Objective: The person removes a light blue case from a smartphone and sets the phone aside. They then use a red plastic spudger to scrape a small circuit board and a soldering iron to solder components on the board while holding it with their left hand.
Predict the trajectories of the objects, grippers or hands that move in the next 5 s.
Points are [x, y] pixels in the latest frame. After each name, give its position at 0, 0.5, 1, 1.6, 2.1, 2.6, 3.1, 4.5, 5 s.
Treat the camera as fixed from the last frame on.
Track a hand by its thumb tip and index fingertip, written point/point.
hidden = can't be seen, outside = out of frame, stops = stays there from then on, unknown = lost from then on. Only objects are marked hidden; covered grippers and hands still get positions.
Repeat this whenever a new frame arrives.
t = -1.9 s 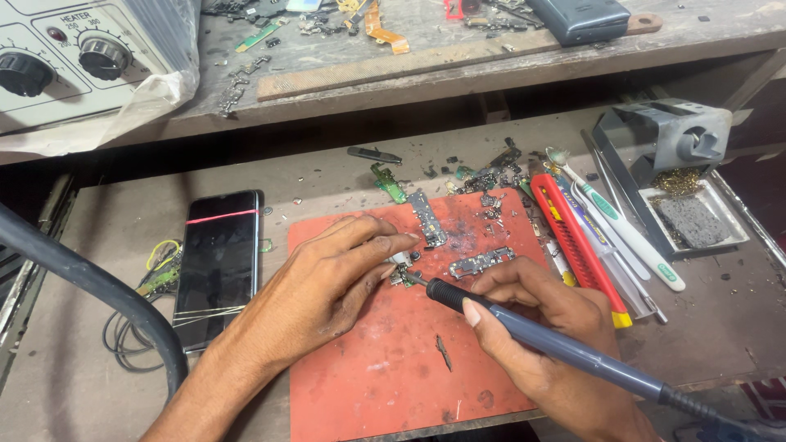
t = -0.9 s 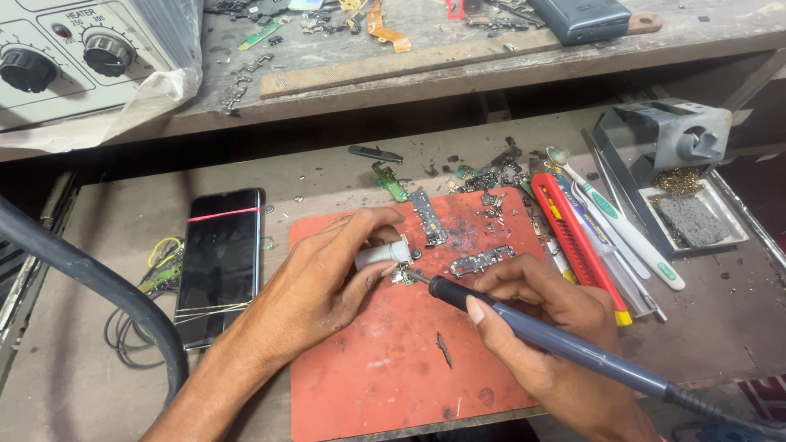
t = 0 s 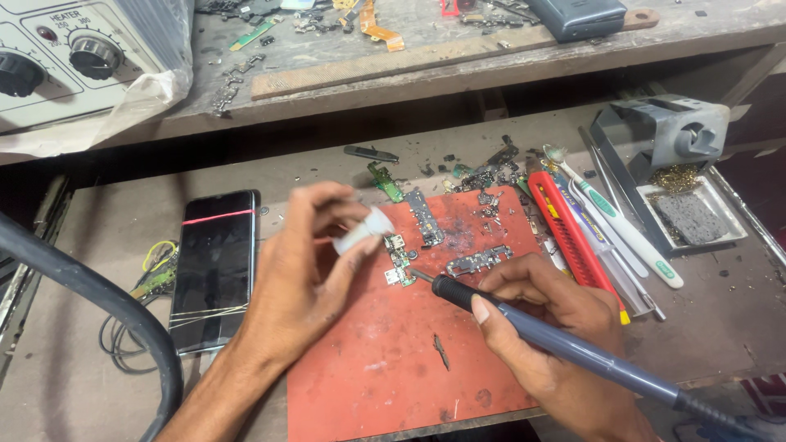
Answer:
blue-grey soldering iron: [544, 336] [553, 330] [556, 335] [551, 333] [557, 331] [560, 332] [567, 330] [545, 347] [545, 347]
small white plastic spool: [364, 232] [339, 205] [336, 165] stops
left hand: [371, 245]/[344, 192] [336, 216]/[330, 166] [331, 166]/[330, 149] [340, 191]/[318, 140] [397, 287]/[389, 227] [400, 299]/[384, 230] [392, 287]/[387, 241] [374, 258]/[376, 241] [372, 259]/[373, 243]
right hand: [481, 304]/[491, 290] [493, 296]/[503, 288] [492, 299]/[503, 285] [490, 304]/[499, 289] [495, 300]/[506, 287] [499, 298]/[508, 281] [503, 295]/[512, 277] [483, 326]/[490, 304] [484, 323]/[490, 302]

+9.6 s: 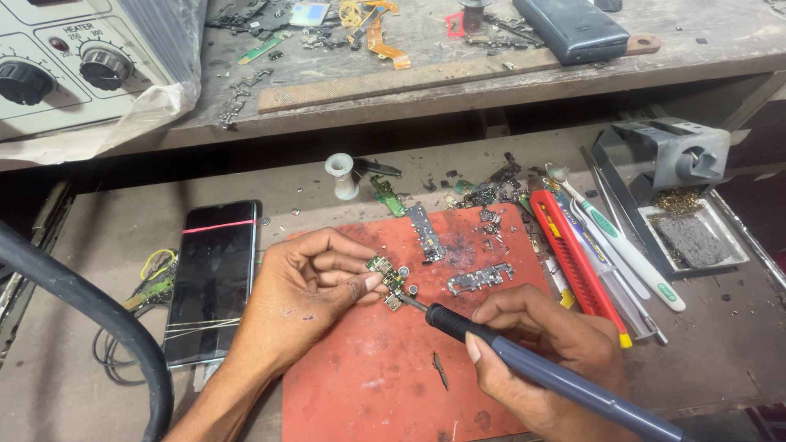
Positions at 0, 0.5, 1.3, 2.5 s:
right hand: [475, 344]/[481, 320] [477, 343]/[484, 318] [474, 345]/[479, 320] [466, 330]/[477, 310]

